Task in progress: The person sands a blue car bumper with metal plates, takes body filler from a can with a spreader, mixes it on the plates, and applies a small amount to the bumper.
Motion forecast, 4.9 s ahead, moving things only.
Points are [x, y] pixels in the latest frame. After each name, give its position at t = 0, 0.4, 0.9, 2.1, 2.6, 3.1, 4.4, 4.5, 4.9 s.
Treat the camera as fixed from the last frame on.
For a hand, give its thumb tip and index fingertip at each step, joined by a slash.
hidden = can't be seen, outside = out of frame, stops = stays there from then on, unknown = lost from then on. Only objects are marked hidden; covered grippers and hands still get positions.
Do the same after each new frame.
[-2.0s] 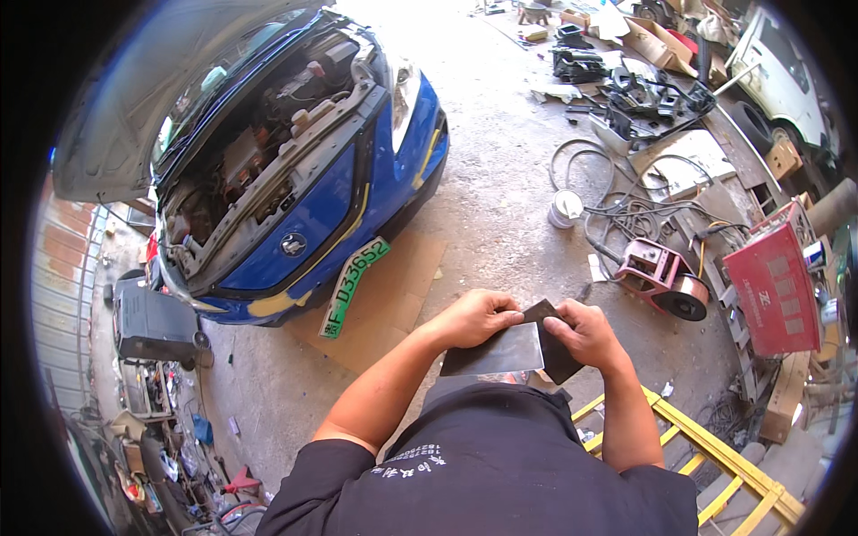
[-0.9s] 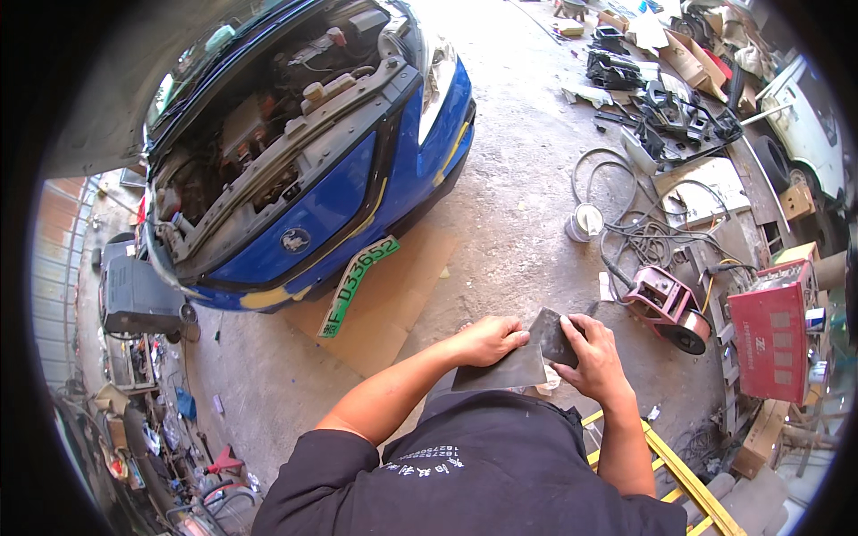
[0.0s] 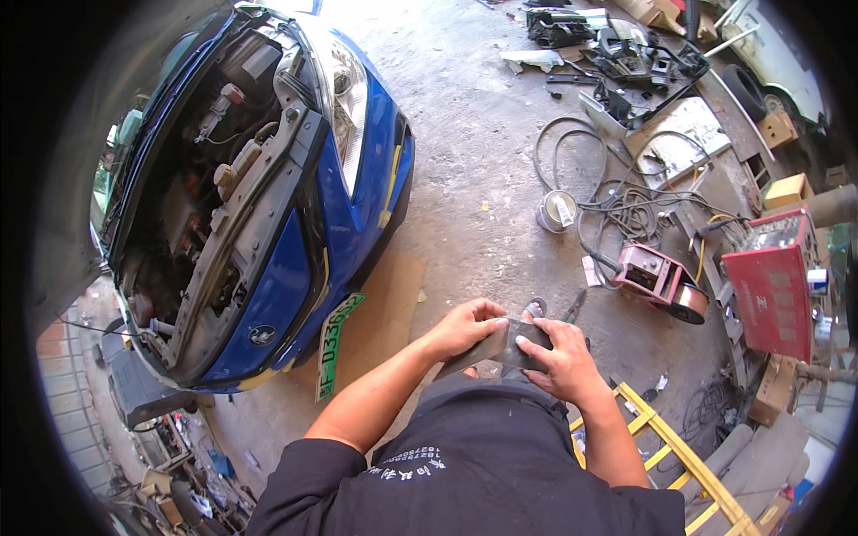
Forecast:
dark metal mixing plate: [473, 352] [525, 314] [520, 266] [495, 223] [480, 208] [476, 213] [485, 214] stops
dark metal spreader plate: [526, 346] [567, 284] [571, 232] [510, 203] [493, 185] [489, 193] [500, 198] stops
white hardener tube: [562, 209] [562, 209] [562, 209] [562, 209] [562, 209] [560, 206] [561, 258] stops
round metal can lid: [559, 209] [559, 209] [559, 209] [559, 209] [559, 209] [559, 209] [558, 207] [559, 207] [594, 197]
left hand: [500, 317]/[500, 320] [538, 279]/[535, 290] [526, 242]/[522, 252] [501, 201]/[502, 205] [477, 182]/[479, 190] [474, 188]/[478, 192] [488, 192]/[488, 199] stops
right hand: [534, 374]/[525, 341] [576, 314]/[568, 281] [567, 247]/[574, 230] [511, 201]/[513, 197] [546, 213]/[550, 219] [558, 212]/[567, 203] [573, 217]/[577, 215] [574, 216]/[578, 215] [602, 208]/[607, 207]

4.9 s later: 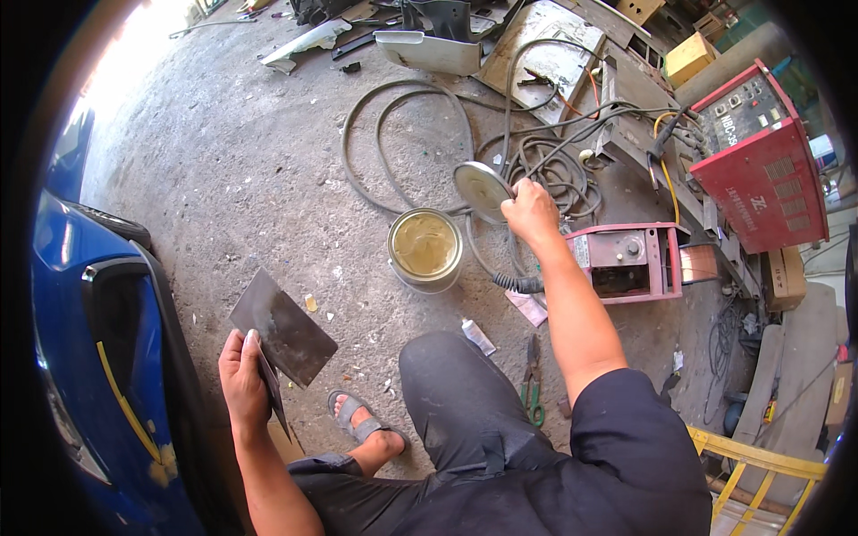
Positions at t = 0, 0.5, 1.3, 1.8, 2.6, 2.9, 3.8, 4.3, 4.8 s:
dark metal mixing plate: [272, 390] [276, 396] [293, 387] [292, 394] [281, 390] [280, 383] [347, 354] [337, 357] [320, 322]
dark metal spreader plate: [284, 328] [301, 328] hidden hidden hidden [424, 243] [385, 306] [357, 310] [394, 246]
round metal can lid: [485, 193] [495, 247] stops
left hand: [251, 331]/[257, 345] [263, 331]/[269, 347] [279, 329]/[288, 337] [282, 354]/[287, 362] [235, 358]/[287, 334] [235, 349]/[294, 319] [332, 342]/[337, 309] [322, 354]/[326, 317] [303, 332]/[302, 294]
right hand: [508, 204]/[516, 195] [460, 261]/[464, 261] [441, 247]/[438, 240] [424, 247]/[424, 240] [436, 264]/[429, 258] [448, 237]/[433, 237] [446, 307]/[427, 304] [413, 326]/[381, 331] [431, 265]/[408, 249]

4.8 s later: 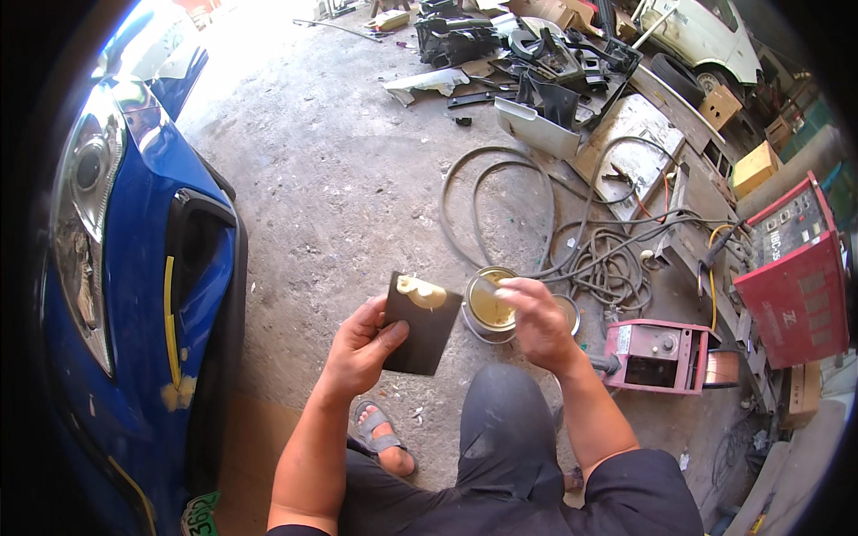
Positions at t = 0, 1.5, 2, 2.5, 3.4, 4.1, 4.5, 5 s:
dark metal mixing plate: [420, 326] [409, 325] [414, 326] [414, 315] [420, 349] [355, 340] [351, 351] [372, 344]
dark metal spreader plate: [493, 287] [508, 299] [473, 315] [461, 322] [463, 309] hidden hidden [501, 293]
left hand: [403, 328]/[411, 299] [393, 326]/[399, 296] [403, 322]/[404, 292] [410, 341]/[413, 306] [399, 346]/[407, 317] [344, 341]/[343, 314] [342, 353]/[342, 328] [364, 346]/[366, 320]
right hand: [515, 310]/[506, 292] [504, 311]/[501, 291] [476, 303]/[474, 283] [468, 313]/[469, 293] [488, 322]/[469, 312] [487, 298]/[488, 301] [485, 314]/[483, 316] [508, 298]/[505, 296]

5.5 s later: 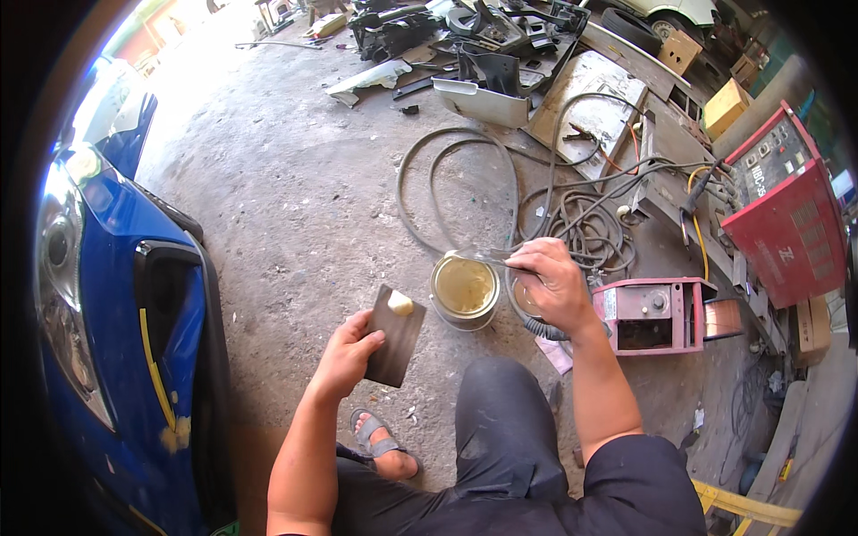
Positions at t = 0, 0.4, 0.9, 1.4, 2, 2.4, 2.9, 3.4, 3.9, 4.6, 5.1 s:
dark metal mixing plate: [394, 336] [411, 343] [406, 345] [382, 307] [377, 324] [384, 341] [357, 308] [352, 308] [369, 315] [387, 305] [379, 336]
dark metal spreader plate: [488, 259] [443, 310] [436, 298] [473, 310] [434, 291] [415, 289] [405, 303] [381, 309] [436, 302] [424, 281] [416, 296]
left hand: [382, 334]/[386, 311] [397, 340]/[406, 314] [390, 343]/[396, 316] [372, 325]/[371, 293] [364, 332]/[371, 308] [364, 343]/[372, 315] [348, 315]/[342, 292] [343, 320]/[336, 297] [354, 319]/[350, 287] [374, 333]/[383, 306] [359, 343]/[365, 312]
right hand: [522, 274]/[515, 263] [489, 331]/[488, 329] [478, 321]/[451, 314] [494, 307]/[491, 282] [462, 308]/[448, 291] [460, 307]/[428, 307] [422, 330]/[408, 279] [441, 327]/[418, 298] [439, 291]/[432, 287] [437, 294]/[429, 257] [449, 312]/[423, 304]

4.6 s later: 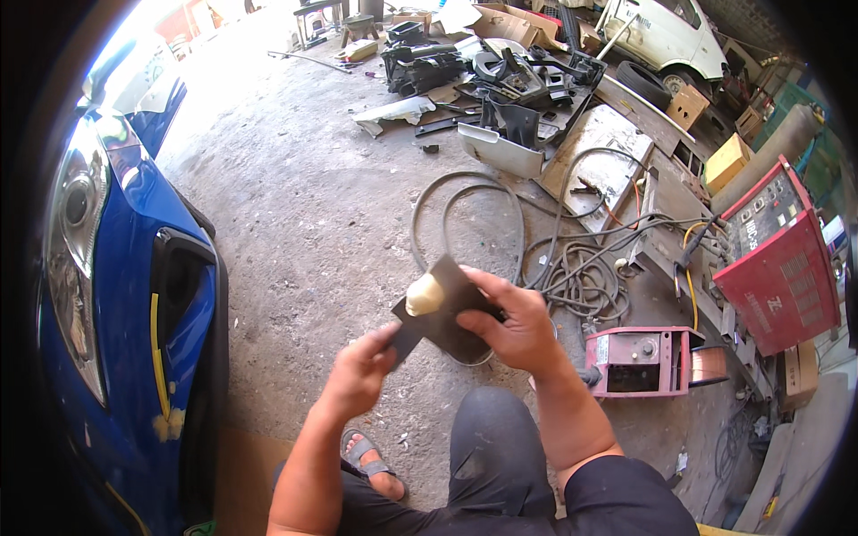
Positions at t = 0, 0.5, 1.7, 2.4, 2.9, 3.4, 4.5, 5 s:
dark metal mixing plate: [408, 330] [399, 356] [338, 394] [308, 378] [297, 378] [313, 379] [353, 362] [355, 362]
dark metal spreader plate: [452, 310] [435, 324] [353, 365] [315, 341] [310, 346] [327, 352] [338, 320] [340, 320]
white hardener tube: hidden hidden [498, 407] [498, 407] [498, 407] [486, 400] [382, 383] [384, 383]
round metal can lid: [529, 333] [529, 333] [533, 336] [471, 321] stops
left hand: [392, 354]/[403, 330] [380, 360]/[387, 333] [326, 400]/[321, 372] [293, 387]/[288, 357] [281, 387]/[276, 360] [301, 384]/[296, 360] [348, 363]/[351, 347] [351, 364]/[353, 346]
right hand: [462, 322]/[459, 290] [463, 341]/[442, 332] [549, 347]/[552, 344] [476, 353]/[469, 344] [490, 354]/[493, 350] [482, 408]/[496, 395] [367, 369]/[388, 356] [366, 368]/[391, 361]

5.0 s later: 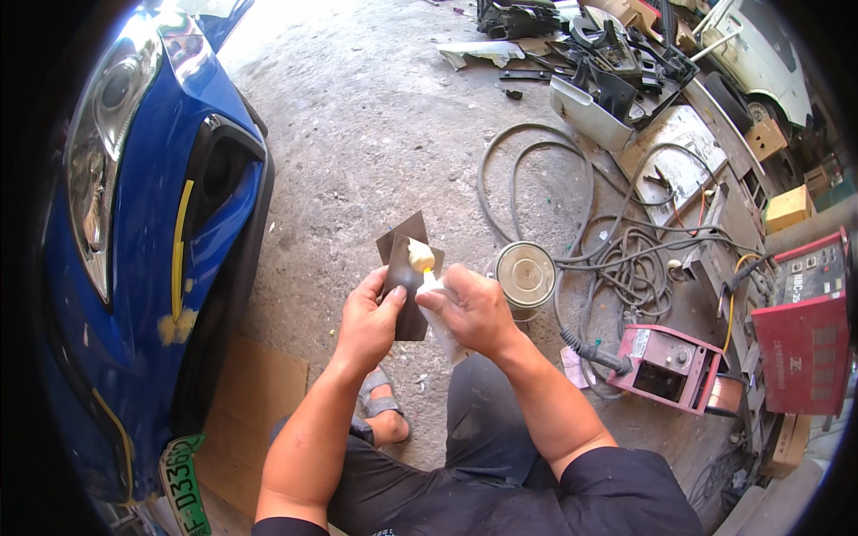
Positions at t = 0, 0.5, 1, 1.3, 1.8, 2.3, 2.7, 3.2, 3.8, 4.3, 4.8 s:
dark metal mixing plate: [409, 288] [412, 289] [406, 290] [410, 288] [386, 411] hidden hidden hidden hidden hidden hidden
dark metal spreader plate: [402, 239] [405, 238] [396, 241] [400, 243] [386, 327] hidden hidden hidden hidden hidden hidden
white hardener tube: [442, 319] [444, 323] [522, 279] stops
left hand: [404, 289]/[410, 270] [406, 290]/[411, 270] [396, 287]/[403, 265] [401, 288]/[408, 267] [354, 421]/[367, 364] unknown
right hand: [423, 297]/[451, 295] [424, 299]/[454, 298] [511, 262]/[522, 256] [526, 266]/[536, 260] [514, 383]/[522, 396] outside unknown

